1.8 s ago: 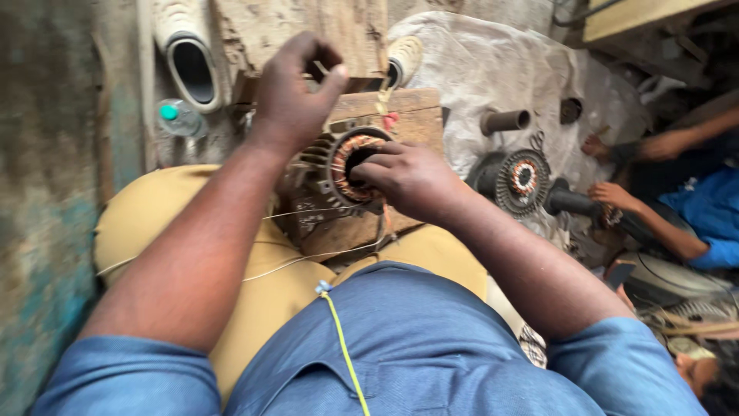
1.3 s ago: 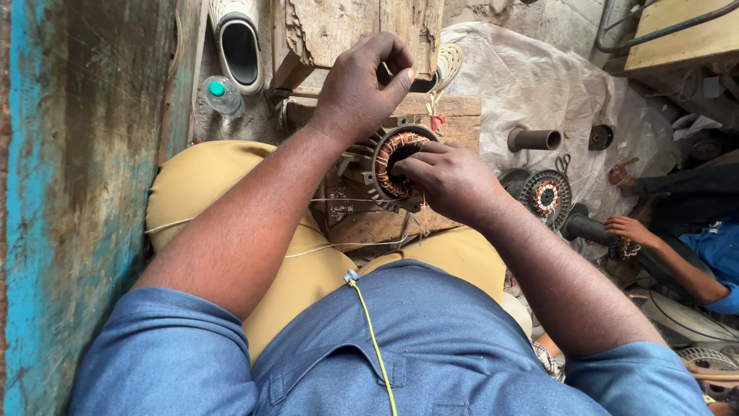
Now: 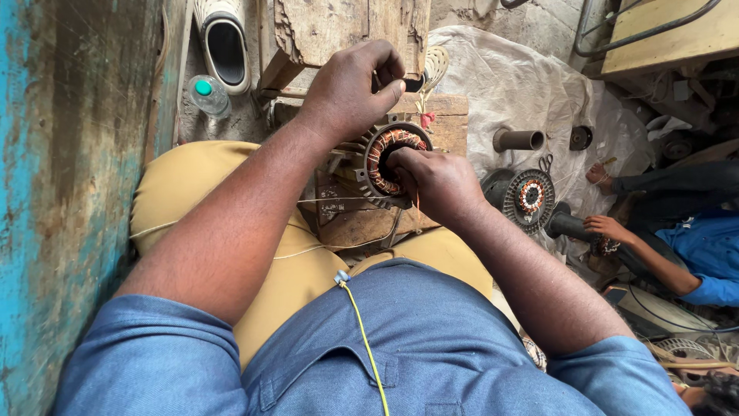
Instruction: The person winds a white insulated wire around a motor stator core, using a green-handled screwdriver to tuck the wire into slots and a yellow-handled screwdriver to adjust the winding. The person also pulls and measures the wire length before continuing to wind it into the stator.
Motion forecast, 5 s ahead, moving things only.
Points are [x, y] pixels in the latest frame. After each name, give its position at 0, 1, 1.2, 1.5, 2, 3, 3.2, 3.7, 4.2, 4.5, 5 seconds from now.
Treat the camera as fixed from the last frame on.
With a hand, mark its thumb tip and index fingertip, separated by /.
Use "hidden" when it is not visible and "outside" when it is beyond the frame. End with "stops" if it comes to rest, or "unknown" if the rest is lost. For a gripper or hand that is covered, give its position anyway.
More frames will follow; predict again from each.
motor stator with copper windings: [388, 162] [385, 160] [386, 159] [386, 158] [400, 146] [401, 133] [407, 135] [409, 166] [406, 172] [403, 175] [401, 178]
white wire with copper threading end: [321, 246] [320, 247] [321, 246] [321, 245] [317, 249] [198, 222] [195, 223] [191, 225] [304, 254] stops
left hand: [396, 86]/[391, 78] [397, 82]/[390, 74] [396, 82]/[389, 74] [398, 101]/[401, 91] [375, 192]/[374, 169] [400, 188]/[391, 183] [395, 180]/[386, 173] [398, 167]/[388, 157] [395, 166]/[391, 156] [382, 167]/[387, 158] [382, 167]/[387, 154]
right hand: [398, 173]/[394, 162] [393, 175]/[392, 168] [397, 177]/[394, 170] [399, 175]/[395, 165] [396, 182]/[400, 163] [419, 181]/[418, 172] [412, 186]/[420, 179] [405, 184]/[421, 173] [415, 174]/[426, 170] [416, 175]/[425, 175] [421, 175]/[426, 174]

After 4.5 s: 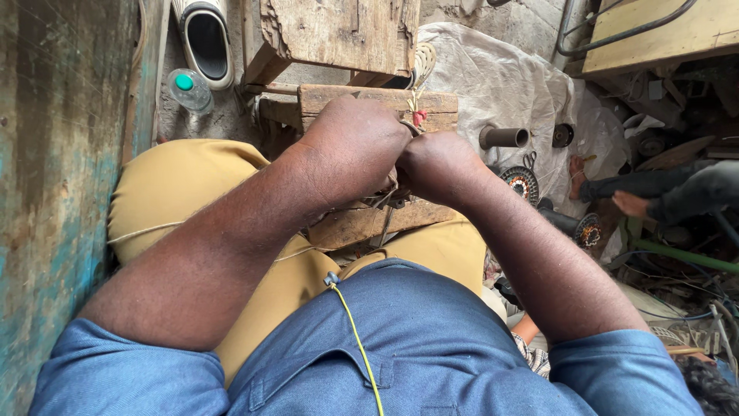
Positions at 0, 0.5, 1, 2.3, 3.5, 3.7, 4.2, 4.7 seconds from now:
motor stator with copper windings: [395, 173] [393, 177] [391, 172] [395, 174] [395, 174] [395, 174] [395, 174] [378, 171]
white wire with copper threading end: [294, 254] [295, 255] [298, 254] [330, 248] [380, 209] [384, 210] [355, 212] [345, 218]
left hand: [374, 166]/[379, 157] [374, 165]/[379, 153] [386, 172]/[388, 150] [434, 143]/[427, 124] [443, 145]/[439, 141] [442, 138]/[441, 134] [414, 113]/[409, 97] [374, 81]/[358, 119]
right hand: [408, 174]/[416, 173] [413, 174]/[417, 172] [404, 177]/[409, 173] [426, 154]/[428, 146] [480, 157]/[489, 156] [478, 156]/[487, 154] [464, 167]/[473, 165] [433, 178]/[440, 174]

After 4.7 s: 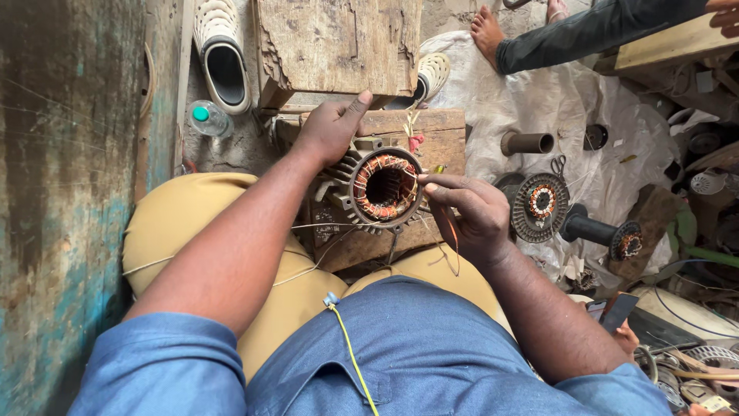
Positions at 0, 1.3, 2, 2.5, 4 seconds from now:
motor stator with copper windings: [379, 185] [391, 211] [390, 210] [390, 207] [376, 180]
white wire with copper threading end: [341, 238] [322, 247] [321, 247] [320, 247] [312, 257]
left hand: [368, 98]/[357, 135] [391, 151]/[375, 156] [391, 152]/[373, 154] [391, 149]/[372, 153] [371, 120]/[360, 134]
right hand: [427, 193]/[432, 189] [424, 231]/[423, 227] [410, 228]/[409, 224] [406, 228]/[408, 224] [387, 196]/[391, 190]

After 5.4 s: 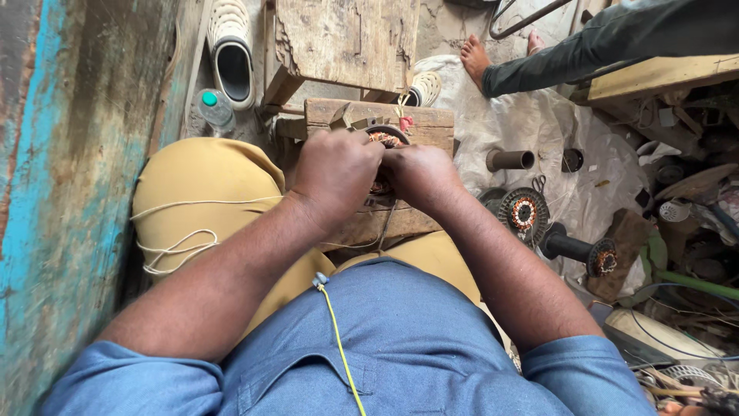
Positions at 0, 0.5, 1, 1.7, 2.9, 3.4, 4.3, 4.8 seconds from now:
motor stator with copper windings: [383, 150] [381, 158] [382, 159] [384, 160] [387, 163] [384, 164] [386, 173] [387, 171]
white wire with copper threading end: [225, 202] [306, 240] [309, 239] [310, 237] [315, 240] [320, 244] [328, 251] [325, 247]
left hand: [376, 164]/[369, 165] [372, 172]/[371, 167] [383, 171]/[375, 161] [381, 174]/[390, 163] [376, 175]/[389, 164] [372, 170]/[376, 171] stops
right hand: [388, 176]/[387, 169] [381, 173]/[384, 167] [397, 180]/[397, 172] [398, 201]/[391, 189] [411, 199]/[401, 191] [430, 226]/[424, 215] [434, 213]/[438, 200] [424, 178]/[442, 153]

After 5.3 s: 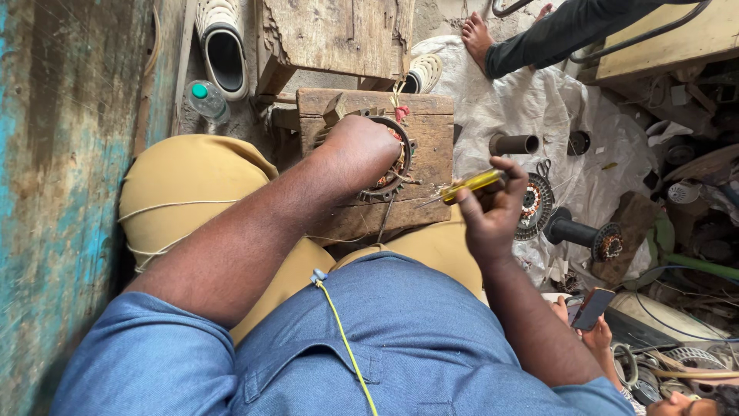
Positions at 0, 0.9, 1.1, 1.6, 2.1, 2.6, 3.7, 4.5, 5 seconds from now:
yellow-handled screwdriver: [468, 187] [408, 214] [401, 218] [397, 213] [403, 206] [411, 196] [407, 195] [413, 180] [414, 182]
white wire with copper threading end: [323, 238] [198, 202] [197, 203] [190, 203] [191, 207] [191, 207] [193, 206] stops
right hand: [459, 191]/[491, 160] [399, 215]/[401, 202] [396, 219]/[396, 205] [394, 216]/[396, 200] [401, 203]/[404, 190] [410, 199]/[417, 185] [409, 200]/[412, 185] [412, 187]/[417, 170] [412, 187]/[417, 171]

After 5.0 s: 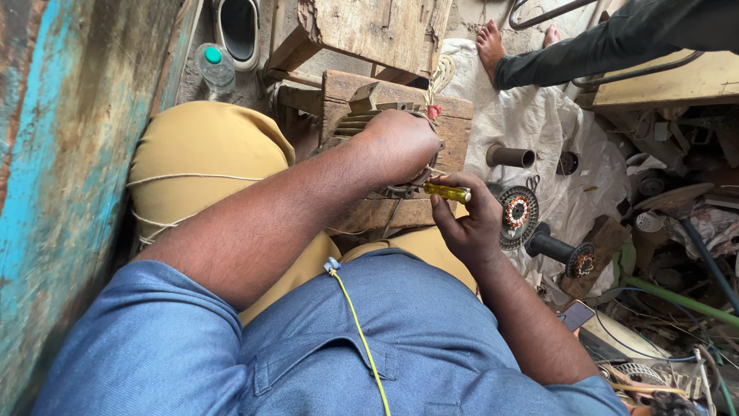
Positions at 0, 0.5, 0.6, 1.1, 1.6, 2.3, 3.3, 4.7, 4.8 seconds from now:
yellow-handled screwdriver: [445, 192] [444, 190] [438, 196] [434, 195] [428, 182] [459, 174] [455, 169] [459, 158] [455, 163]
right hand: [436, 194]/[444, 179] [435, 196]/[442, 180] [433, 200]/[439, 183] [428, 200]/[433, 180] [423, 190]/[427, 170] [450, 181]/[460, 165] [448, 178]/[461, 156] [457, 164]/[477, 138] [457, 165]/[478, 140]

